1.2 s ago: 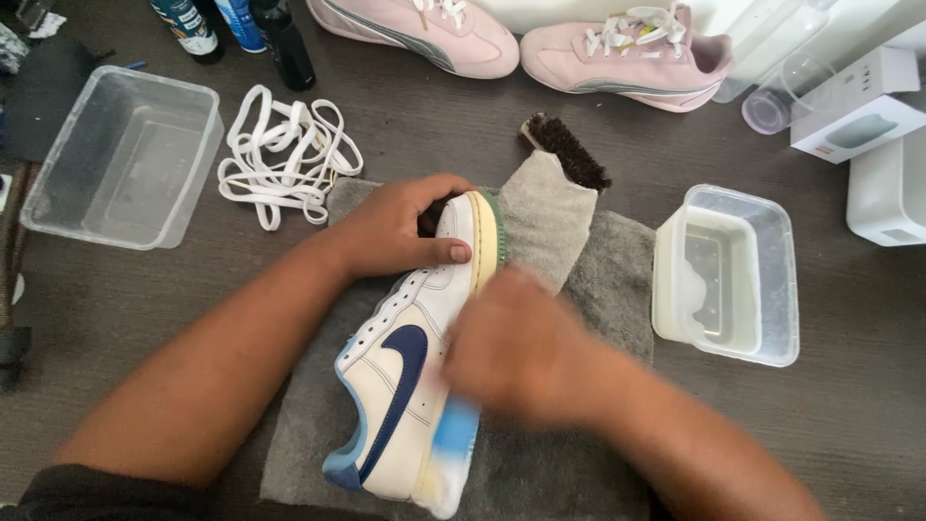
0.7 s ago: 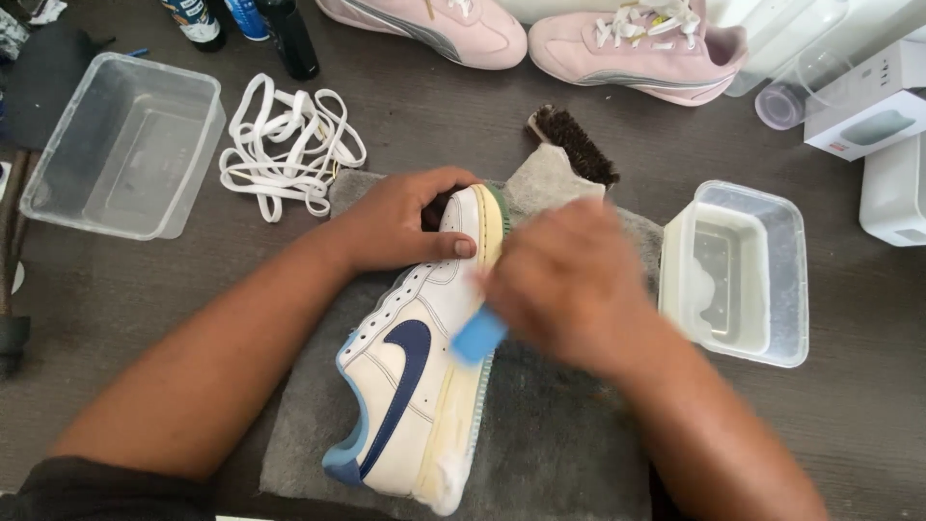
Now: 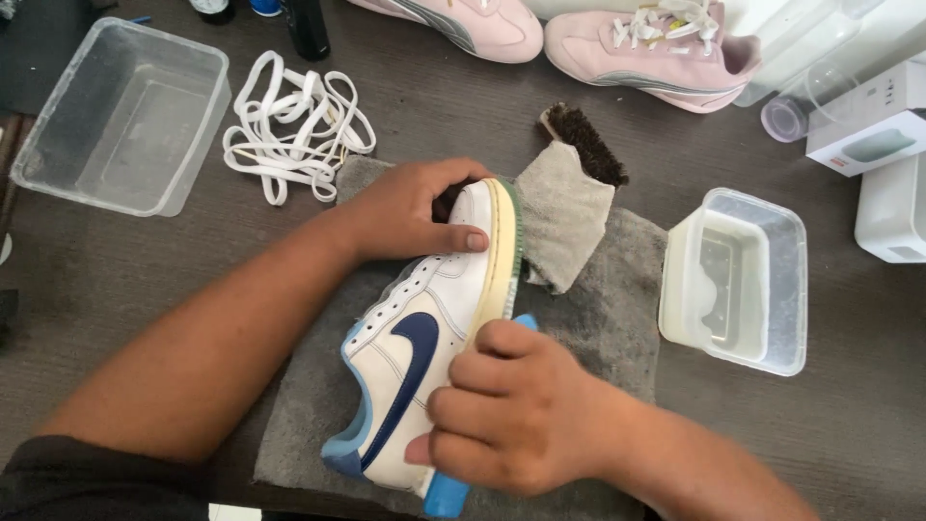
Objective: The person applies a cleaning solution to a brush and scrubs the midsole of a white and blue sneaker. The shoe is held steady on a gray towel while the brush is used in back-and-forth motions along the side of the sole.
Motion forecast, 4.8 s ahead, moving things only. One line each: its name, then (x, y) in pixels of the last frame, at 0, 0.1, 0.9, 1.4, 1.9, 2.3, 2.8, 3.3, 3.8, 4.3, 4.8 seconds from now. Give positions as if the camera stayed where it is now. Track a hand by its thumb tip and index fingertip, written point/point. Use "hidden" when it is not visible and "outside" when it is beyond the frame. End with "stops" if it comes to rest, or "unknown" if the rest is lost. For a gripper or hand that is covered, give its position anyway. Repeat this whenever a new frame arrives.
blue scrub brush: (475, 427) (472, 400) (459, 449) (482, 378) (508, 346) (499, 366) (505, 321) (481, 345) (479, 415) (483, 441) (500, 357)
left hand: (487, 243)/(497, 185) (486, 243)/(496, 183) (486, 244)/(495, 186) (489, 244)/(497, 183) (504, 235)/(501, 180) (490, 244)/(498, 189) (491, 239)/(501, 186) (495, 234)/(493, 181) (496, 234)/(490, 185) (487, 244)/(495, 188) (497, 235)/(492, 187)
right hand: (402, 448)/(468, 444) (459, 347)/(493, 366) (414, 425)/(456, 423) (462, 328)/(522, 332) (503, 286)/(538, 299) (492, 298)/(530, 310) (510, 246)/(563, 281) (498, 289)/(522, 283) (472, 363)/(513, 370) (476, 373)/(532, 394) (521, 261)/(559, 288)

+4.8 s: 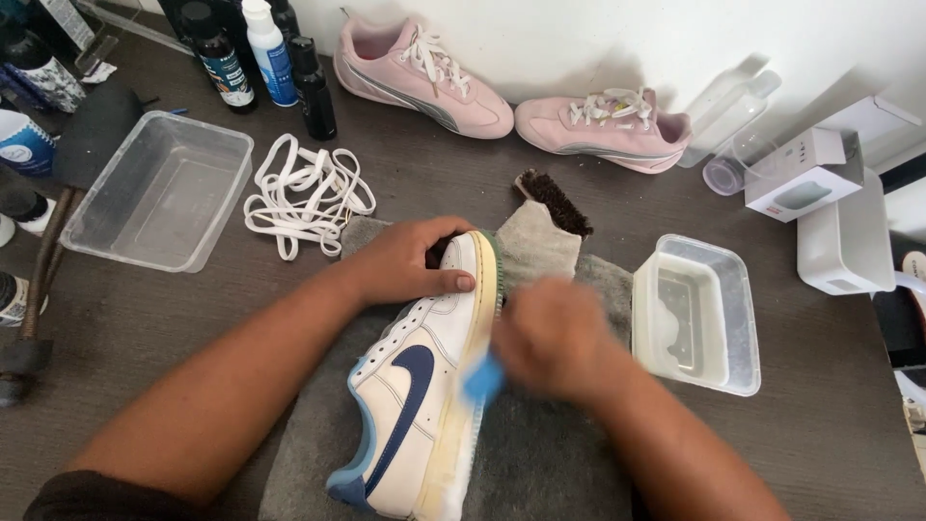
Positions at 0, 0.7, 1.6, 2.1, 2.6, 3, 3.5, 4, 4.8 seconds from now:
blue scrub brush: (486, 376) (478, 414) (482, 430) (488, 425) (501, 346) (493, 371) (505, 312) (506, 311) (479, 375)
right hand: (500, 294)/(533, 316) (485, 349)/(529, 372) (471, 378)/(504, 397) (485, 374)/(502, 387) (514, 293)/(544, 314) (506, 305)/(539, 326) (519, 272)/(548, 290) (515, 256)/(560, 290) (451, 326)/(497, 325)

